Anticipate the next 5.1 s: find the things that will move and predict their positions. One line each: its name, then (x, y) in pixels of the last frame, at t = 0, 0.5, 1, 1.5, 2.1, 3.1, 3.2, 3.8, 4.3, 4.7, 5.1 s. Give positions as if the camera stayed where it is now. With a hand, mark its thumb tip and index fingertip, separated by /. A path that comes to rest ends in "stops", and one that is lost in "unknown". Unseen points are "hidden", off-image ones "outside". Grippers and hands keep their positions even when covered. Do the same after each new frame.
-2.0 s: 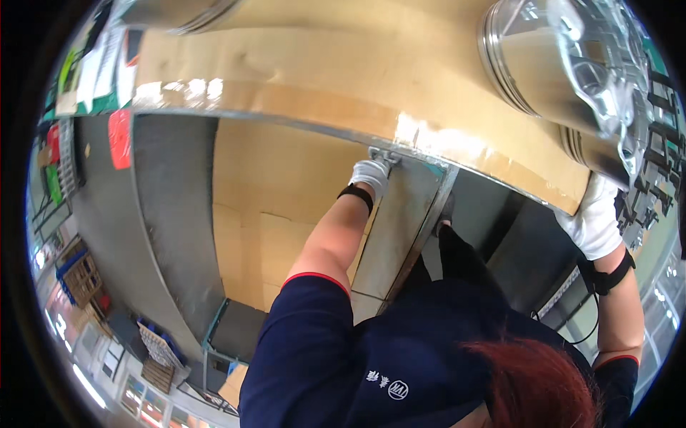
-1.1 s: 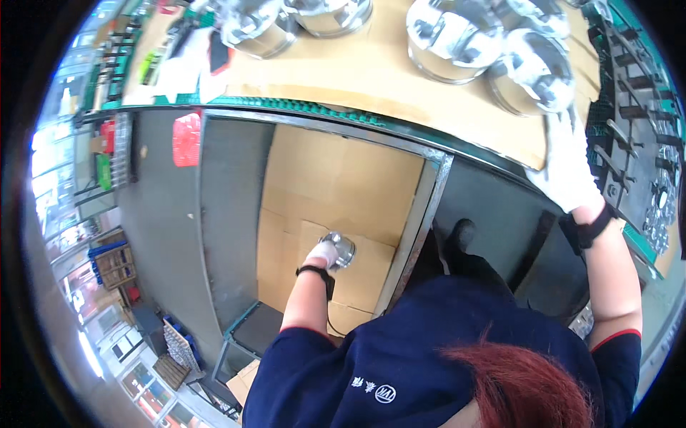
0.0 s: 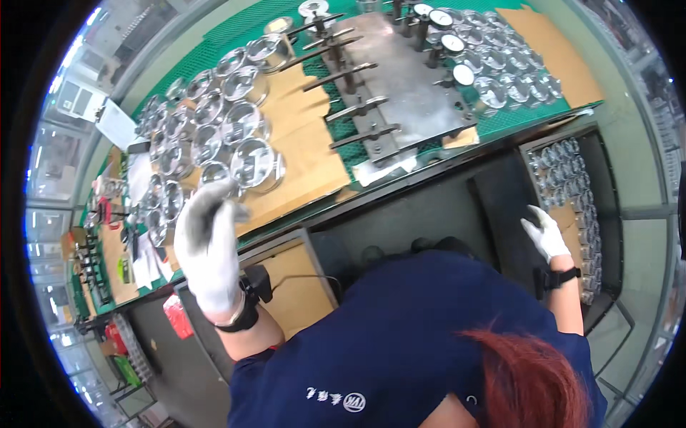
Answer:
pair of silver pistons: (480, 79) (480, 79) (473, 86) (560, 139) (586, 306) (569, 263) (568, 262) (564, 237) (565, 235) stops
pair of silver pistons: (506, 77) (506, 77) (506, 77) (506, 77) (473, 72) (563, 227) (561, 227) (556, 216) (555, 215) (566, 216) (566, 216)
left hand: (227, 210)/(225, 193) (642, 261)/(633, 244) (523, 199)/(520, 186) (516, 81)/(505, 65) (485, 79)/(473, 60) (562, 230)/(565, 228) (561, 228)/(564, 228) (553, 223)/(561, 217) (547, 228)/(545, 225) (569, 197)/(573, 190) (551, 100)/(556, 82)
right hand: (525, 222)/(530, 206) (506, 114)/(506, 93) (469, 98)/(461, 78) (555, 159)/(552, 139) (590, 306)/(588, 303) (566, 267)/(570, 264) (565, 266)/(569, 263) (563, 241)/(564, 237) (562, 242)/(567, 230) (559, 272)/(566, 268) (556, 276)/(559, 271)

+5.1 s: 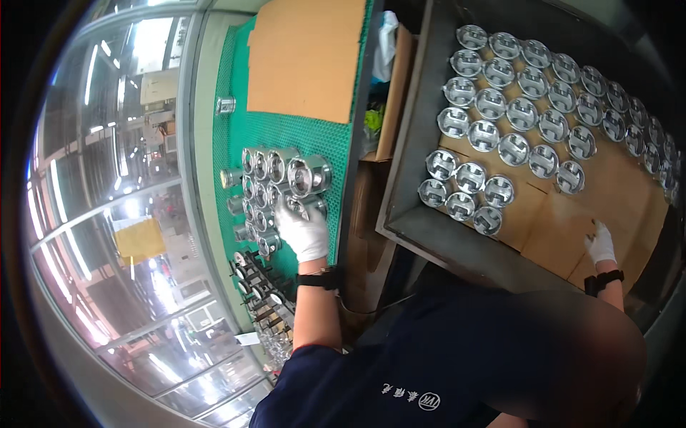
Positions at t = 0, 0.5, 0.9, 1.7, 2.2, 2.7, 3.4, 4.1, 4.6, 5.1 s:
pair of silver pistons: (295, 205) (307, 200) (307, 199) (514, 224) (513, 224) (517, 222) stops
pair of silver pistons: (297, 172) (297, 172) (301, 165) (589, 261) (545, 242) stops
pair of silver pistons: (255, 192) (255, 192) (255, 192) hidden hidden hidden (259, 189) (269, 183) (263, 194) (465, 190)
pair of silver pistons: (255, 163) (255, 163) (255, 163) (255, 163) (255, 163) (255, 163) (255, 163) (272, 155) (434, 199) (620, 272)
left hand: (308, 205)/(282, 196) (311, 199)/(288, 184) (304, 200)/(296, 194) (515, 238)/(523, 216) (514, 231)/(521, 221) (515, 235)/(526, 219) (258, 185)/(243, 178) (271, 179)/(266, 175) (263, 185)/(257, 180) (452, 198)/(456, 159)
right hand: (588, 237)/(594, 218) (300, 177)/(283, 171) (302, 162)/(296, 158) (585, 270)/(596, 252) (547, 247)/(549, 238) (541, 242)/(544, 234) (430, 146)/(421, 125) (264, 157)/(264, 152) (453, 225)/(436, 185) (619, 278)/(630, 263)

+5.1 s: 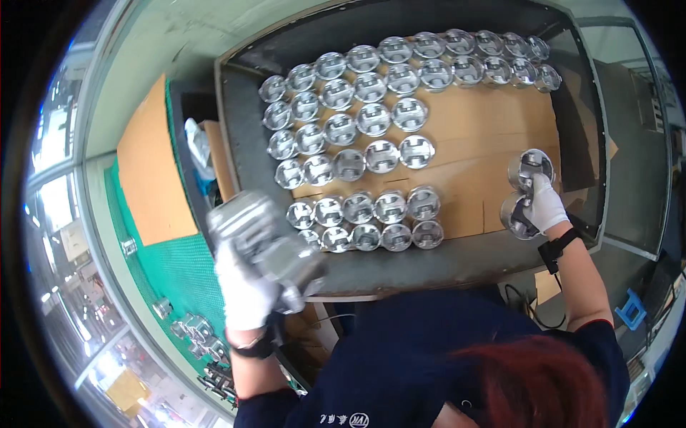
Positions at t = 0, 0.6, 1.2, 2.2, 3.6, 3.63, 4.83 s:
pair of silver pistons: (268, 248) (447, 138) (448, 126) stops
pair of silver pistons: (526, 194) (494, 136) (479, 130) hidden (482, 124) stops
pair of silver pistons: (197, 323) (197, 323) (197, 323) (197, 323) (530, 195) (535, 195) (484, 207)
pair of silver pistons: hidden hidden hidden (213, 341) (217, 335) (218, 334) (458, 208)
left hand: (266, 259)/(248, 229) (448, 140)/(448, 125) (442, 154)/(437, 120) (212, 343)/(201, 340) (212, 337)/(188, 331) (216, 336)/(190, 328) (458, 225)/(458, 203)
right hand: (529, 200)/(532, 178) (499, 144)/(493, 129) (484, 131)/(478, 126) (211, 258)/(193, 251) (531, 197)/(533, 176) (536, 198)/(537, 178) (487, 211)/(483, 203)

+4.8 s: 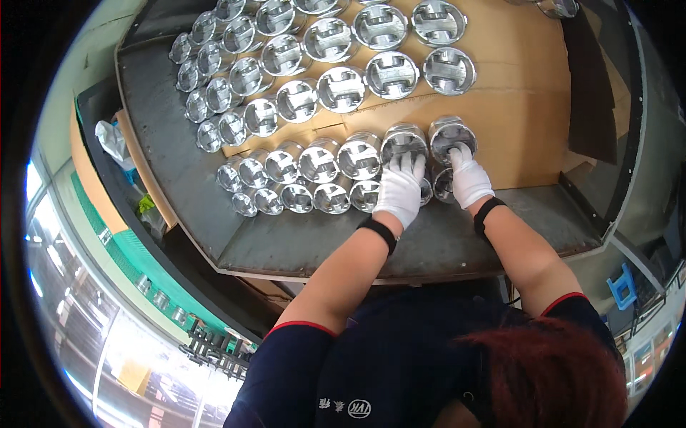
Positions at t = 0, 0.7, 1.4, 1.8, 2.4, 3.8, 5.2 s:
pair of silver pistons: (451, 160) (453, 176) hidden hidden hidden hidden hidden
pair of silver pistons: (408, 165) outside hidden hidden hidden hidden hidden
silver piston: hidden hidden hidden (278, 398) (278, 389) (252, 412) (230, 385)
left hand: (412, 183)/(414, 154) outside outside/(291, 426) (298, 386)/(293, 389) (275, 376)/(280, 377) (258, 401)/(257, 398) (241, 367)/(226, 373)
right hand: (456, 166)/(453, 154) (482, 176)/(484, 143) (323, 307)/(307, 297) (277, 301)/(268, 300) (254, 365)/(246, 362) (234, 380)/(232, 375) (246, 364)/(229, 348)

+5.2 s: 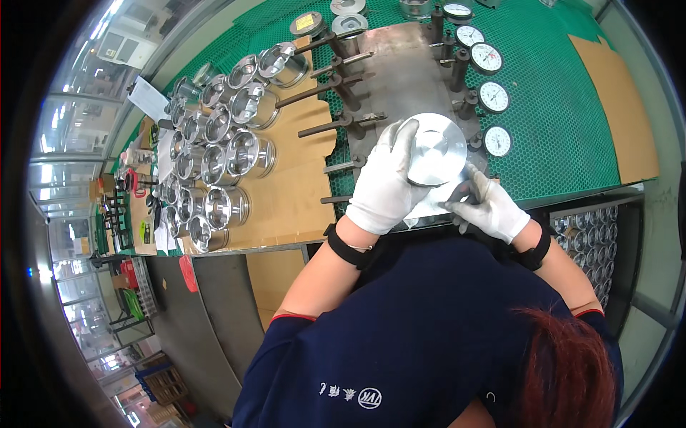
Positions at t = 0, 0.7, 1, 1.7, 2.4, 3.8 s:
silver piston: (431, 152) (430, 142) (431, 141) (448, 166) (499, 54) (469, 35)
silver piston: (250, 154) (250, 154) (250, 154) (250, 154) (250, 154) (343, 199)
left hand: (433, 181)/(417, 119) (433, 175)/(412, 113) (432, 175)/(411, 113) (430, 173)/(421, 134) (345, 231)/(337, 214) (319, 191)/(344, 186)
right hand: (451, 207)/(459, 159) (449, 202)/(458, 157) (448, 201)/(459, 157) (458, 199)/(473, 133) (505, 55)/(502, 64) (430, 249)/(416, 154)

